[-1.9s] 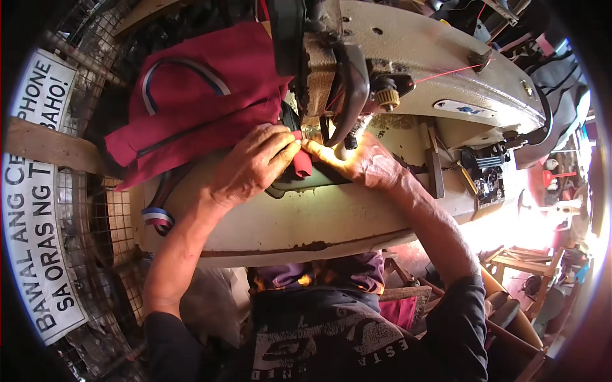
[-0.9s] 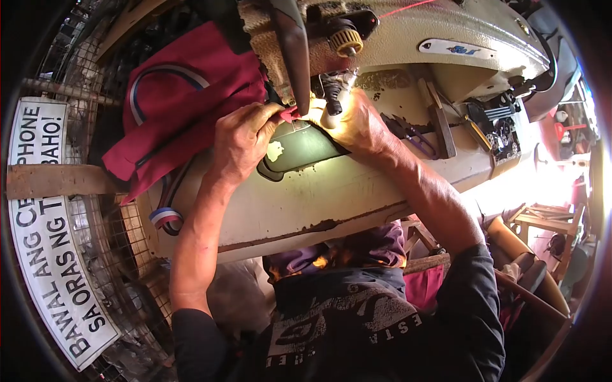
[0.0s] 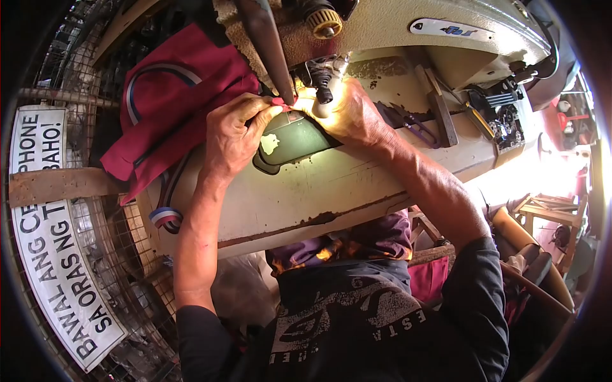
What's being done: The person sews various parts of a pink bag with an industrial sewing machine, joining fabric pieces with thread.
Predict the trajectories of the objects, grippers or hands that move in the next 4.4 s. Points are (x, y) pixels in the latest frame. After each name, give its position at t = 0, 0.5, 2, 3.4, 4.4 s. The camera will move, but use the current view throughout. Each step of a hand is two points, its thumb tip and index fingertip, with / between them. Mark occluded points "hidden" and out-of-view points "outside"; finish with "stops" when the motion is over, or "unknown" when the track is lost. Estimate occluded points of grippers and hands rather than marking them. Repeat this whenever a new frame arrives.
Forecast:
small pink fabric tab: (281, 103) (285, 113) (286, 120) (286, 131) (283, 130)
left hand: (278, 108)/(277, 100) (281, 126)/(280, 119) (282, 134)/(280, 125) (270, 157)/(285, 138) (288, 148)/(285, 138)
right hand: (301, 115)/(304, 110) (297, 125)/(306, 111) (298, 128)/(293, 119) (317, 153)/(298, 135) (320, 165)/(302, 146)

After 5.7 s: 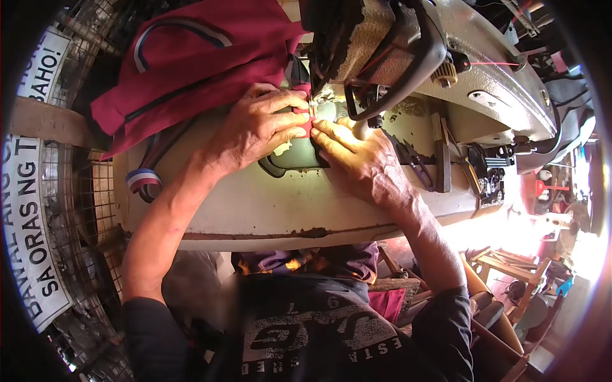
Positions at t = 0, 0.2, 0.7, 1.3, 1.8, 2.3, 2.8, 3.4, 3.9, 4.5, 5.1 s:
small pink fabric tab: (302, 110) (302, 110) (301, 108) (301, 107) (301, 103) (303, 102) (303, 107) (304, 107) (304, 105) (302, 103) (300, 87)
left hand: (300, 136)/(304, 124) (301, 135)/(303, 121) (290, 142)/(293, 130) (294, 139)/(297, 125) (288, 134)/(294, 125) (283, 138)/(297, 129) (283, 141)/(298, 128) (276, 130)/(299, 115) (287, 143)/(301, 130) (289, 141)/(304, 128) (285, 126)/(300, 115)
right hand: (328, 159)/(318, 134) (321, 141)/(321, 130) (319, 133)/(321, 124) (321, 134)/(315, 123) (332, 140)/(316, 123) (331, 147)/(316, 130) (341, 151)/(319, 129) (345, 152)/(319, 126) (351, 143)/(334, 128) (337, 157)/(320, 134) (339, 147)/(314, 116)

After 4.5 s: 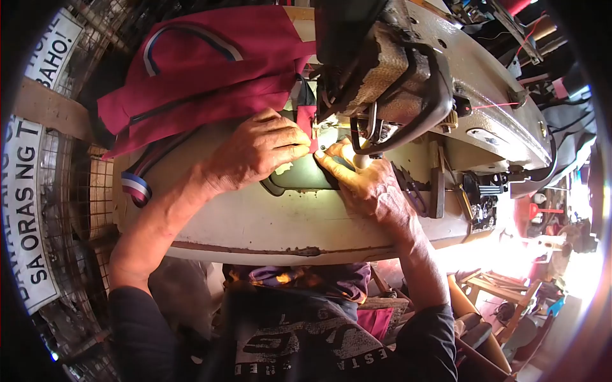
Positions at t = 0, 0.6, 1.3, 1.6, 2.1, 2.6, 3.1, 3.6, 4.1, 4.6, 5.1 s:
small pink fabric tab: (307, 126) (306, 110) (307, 104) (308, 102) (307, 102) (301, 103) (295, 135) (304, 137) (314, 141) hidden hidden
sewing machine handwheel: (552, 158) (552, 158) (548, 154) (551, 151) (553, 155) (551, 158) (551, 158) (551, 158) (551, 158) (551, 158) (545, 140)
left hand: (291, 162)/(306, 151) (289, 147)/(303, 137) (292, 140)/(309, 133) (292, 137)/(311, 132) (291, 137)/(309, 130) (296, 141)/(307, 134) (315, 175)/(314, 145) (302, 169)/(309, 145) (289, 157)/(311, 146) (291, 147)/(308, 138) (291, 141)/(310, 131)
right hand: (337, 180)/(322, 157) (339, 171)/(317, 140) (545, 119)/(546, 107) (543, 125)/(542, 114) (553, 145)/(553, 133) (540, 167)/(542, 163) (410, 195)/(411, 178) (327, 187)/(321, 151) (335, 188)/(322, 152) (393, 200)/(391, 176) (541, 114)/(539, 105)

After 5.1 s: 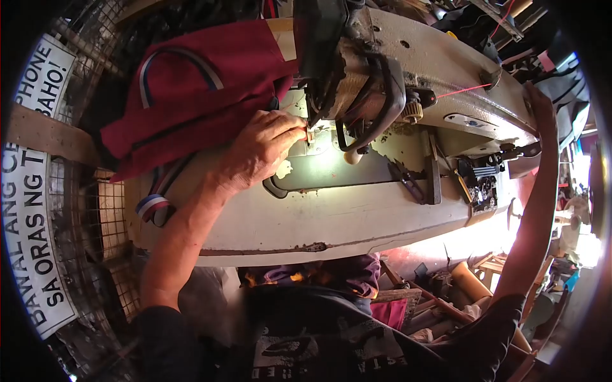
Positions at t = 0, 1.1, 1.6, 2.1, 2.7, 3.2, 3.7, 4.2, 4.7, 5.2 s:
pink bag with striped handles: (203, 95) (202, 97) (165, 96) (199, 153) (200, 143) (199, 147) (200, 150) (199, 152) (201, 158) (207, 165)
small pink fabric tab: hidden hidden (289, 128) (301, 147) (302, 155) (305, 156) (303, 151) (303, 148) (301, 150) (303, 153)
sewing machine handwheel: (535, 115) (541, 131) stops
left hand: (288, 147)/(304, 135) (288, 142)/(304, 132) (242, 129)/(254, 111) (297, 205)/(289, 199) (290, 176)/(290, 171) (300, 174)/(301, 168) (294, 178)/(302, 173) (288, 179)/(300, 164) (293, 201)/(287, 184) (297, 201)/(305, 169)
right hand: (529, 90)/(525, 81) (529, 141)/(540, 136) (530, 160)/(538, 160) (318, 199)/(311, 170) (323, 206)/(316, 174) (325, 211)/(317, 181) (328, 195)/(318, 170) (328, 194)/(324, 183) (328, 196)/(321, 184) (339, 202)/(320, 176)

